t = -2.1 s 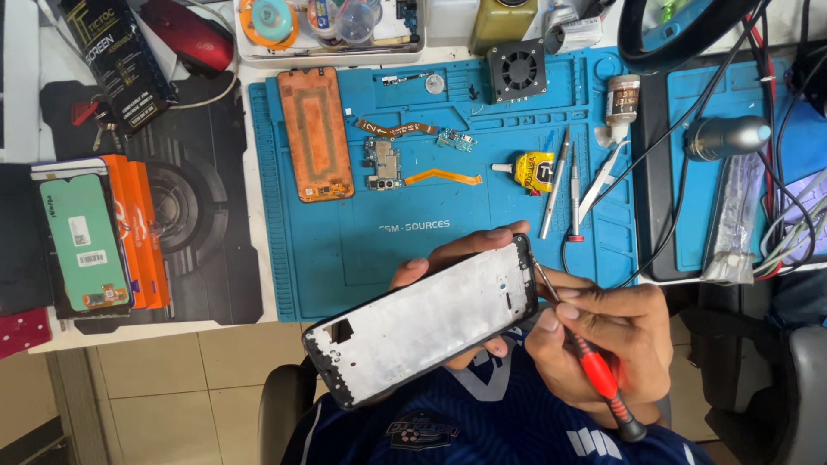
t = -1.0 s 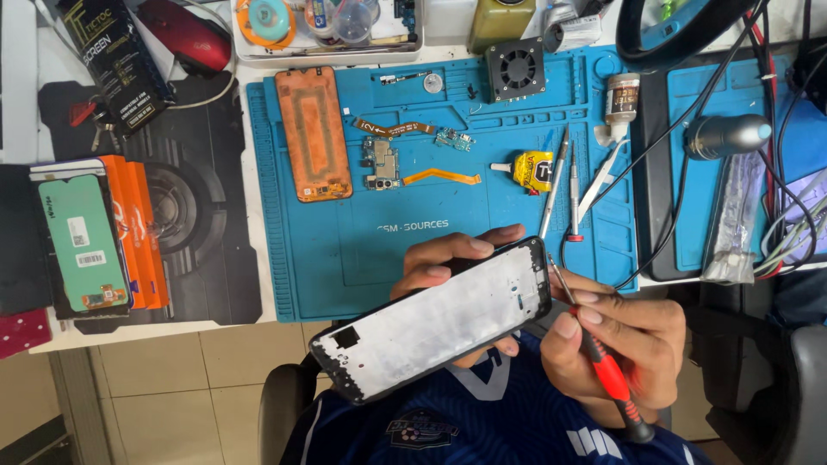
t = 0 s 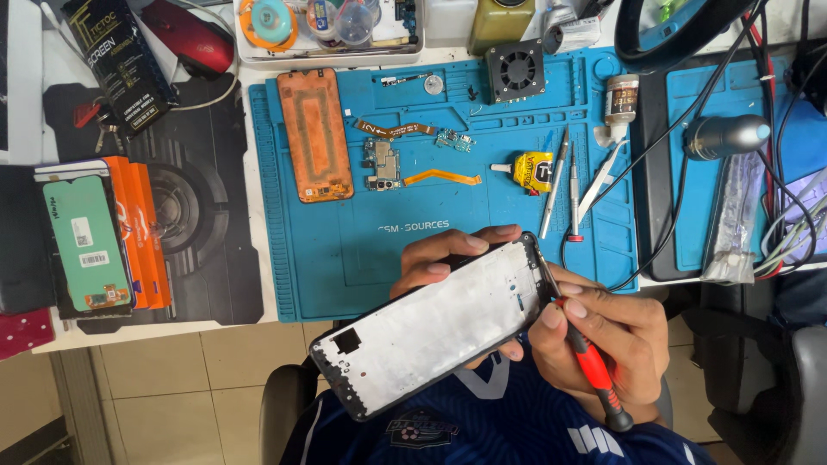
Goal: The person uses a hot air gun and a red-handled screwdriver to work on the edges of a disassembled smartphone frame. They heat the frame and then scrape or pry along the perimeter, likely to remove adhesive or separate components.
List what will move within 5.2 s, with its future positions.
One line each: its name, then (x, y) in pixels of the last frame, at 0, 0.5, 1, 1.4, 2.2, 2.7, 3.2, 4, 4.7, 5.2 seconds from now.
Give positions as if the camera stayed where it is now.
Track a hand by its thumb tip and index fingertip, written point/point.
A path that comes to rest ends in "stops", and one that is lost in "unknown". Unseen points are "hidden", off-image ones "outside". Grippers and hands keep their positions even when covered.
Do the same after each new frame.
smartphone frame with silver plate: (432, 325) (422, 319) (400, 257) (401, 253) (431, 226) (421, 211) (438, 219) (433, 215) (417, 215) (411, 214)
red-handled screwdriver: (584, 350) (587, 340) (597, 318) (597, 338) (563, 346) (550, 357) (557, 318) (559, 337) (545, 344) (543, 348)
left hand: (521, 362)/(444, 265) (508, 358)/(450, 244) (448, 336)/(444, 207) (439, 337)/(459, 202) (416, 310)/(477, 210) (393, 286)/(489, 230) (424, 291)/(492, 238) (418, 298)/(485, 232) (404, 302)/(476, 229) (400, 304)/(467, 225)
right hand: (539, 309)/(573, 302) (532, 289)/(565, 289) (527, 286)/(549, 272) (526, 304)/(554, 292) (516, 296)/(536, 297) (513, 318)/(535, 320) (519, 281)/(537, 277) (529, 294)/(547, 295) (513, 303)/(521, 305) (511, 309)/(521, 311)

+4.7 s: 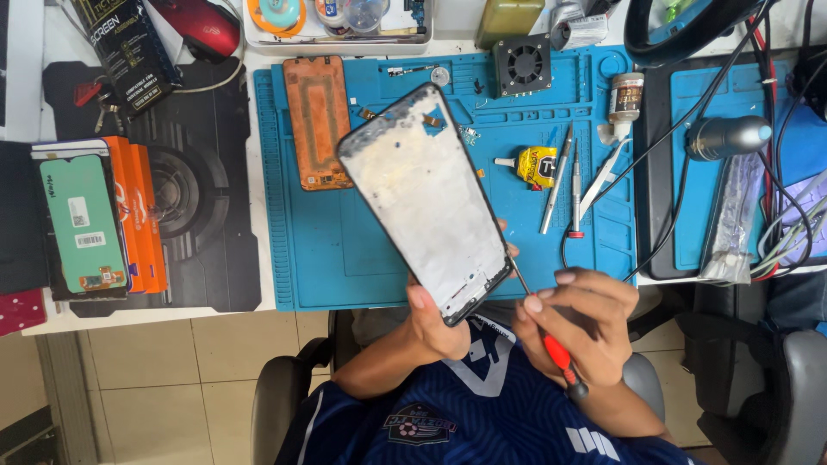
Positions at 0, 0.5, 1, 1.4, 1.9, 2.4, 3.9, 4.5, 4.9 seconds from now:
smartphone frame with silver plate: (425, 204) (419, 203) (416, 204) (412, 207) (414, 212) (417, 209) (440, 210) (436, 210) (438, 217)
red-handled screwdriver: (549, 336) (547, 340) (547, 344) (549, 346) (546, 345) (547, 342) (543, 320) (538, 329) (544, 340)
left hand: (411, 289)/(482, 221) (407, 291)/(473, 218) (409, 294)/(471, 217) (413, 301)/(468, 219) (418, 305)/(480, 228) (421, 305)/(479, 220) (412, 280)/(483, 224) (413, 284)/(482, 233) (413, 291)/(487, 246)
right hand: (517, 296)/(526, 296) (515, 302)/(526, 303) (516, 306)/(529, 307) (519, 310)/(533, 310) (517, 311)/(532, 310) (520, 308)/(535, 306) (509, 281)/(523, 280) (501, 287)/(515, 286) (507, 296)/(519, 295)

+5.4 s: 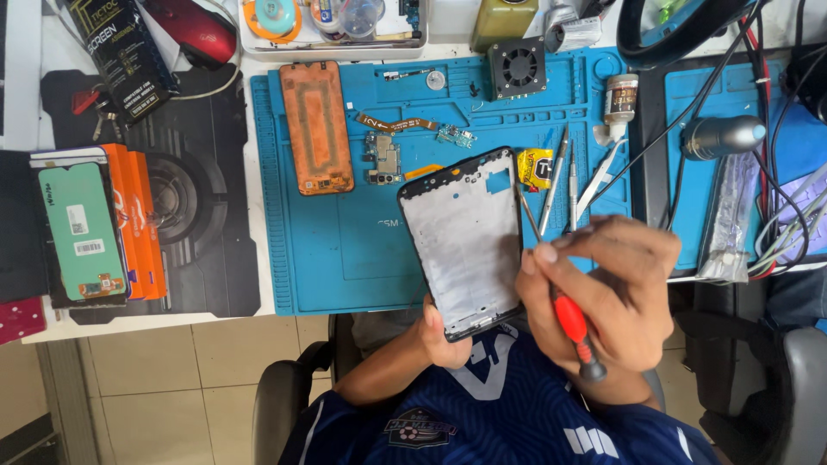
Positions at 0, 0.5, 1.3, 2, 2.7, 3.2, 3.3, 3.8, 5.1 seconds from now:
smartphone frame with silver plate: (465, 243) (474, 242) (476, 246) (459, 241) (466, 249) (474, 250) (470, 245) (482, 293) (335, 221)
red-handled screwdriver: (561, 297) (564, 291) (580, 262) (616, 248) (570, 274) (568, 274) (561, 259) (540, 278) (468, 249)
left hand: (433, 307)/(487, 263) (435, 310)/(487, 265) (427, 309)/(505, 273) (411, 296)/(505, 272) (438, 322)/(477, 261) (448, 322)/(486, 256) (450, 314)/(483, 240) (488, 355)/(453, 194) (261, 219)/(337, 156)
right hand: (524, 254)/(536, 259) (531, 244)/(546, 246) (541, 215)/(559, 215) (561, 213)/(580, 202) (529, 230)/(553, 226) (527, 231)/(551, 226) (520, 216)/(543, 213) (502, 248)/(515, 243) (454, 279)/(423, 269)

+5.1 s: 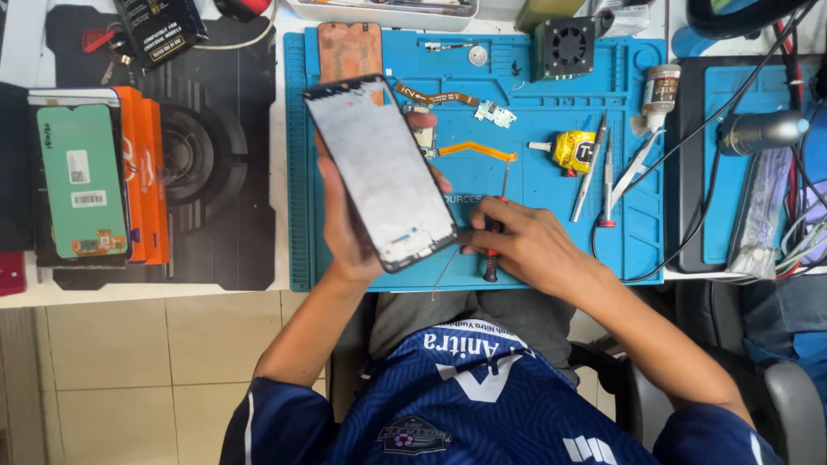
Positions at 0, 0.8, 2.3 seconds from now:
smartphone frame with silver plate: (381, 172) (442, 208) (469, 245)
red-handled screwdriver: (498, 222) (540, 132) (548, 241)
left hand: (312, 158)/(388, 108) (400, 241)/(396, 119) (462, 304)/(439, 185)
right hand: (480, 253)/(451, 239) (527, 121)/(515, 75) (499, 217)/(519, 204)

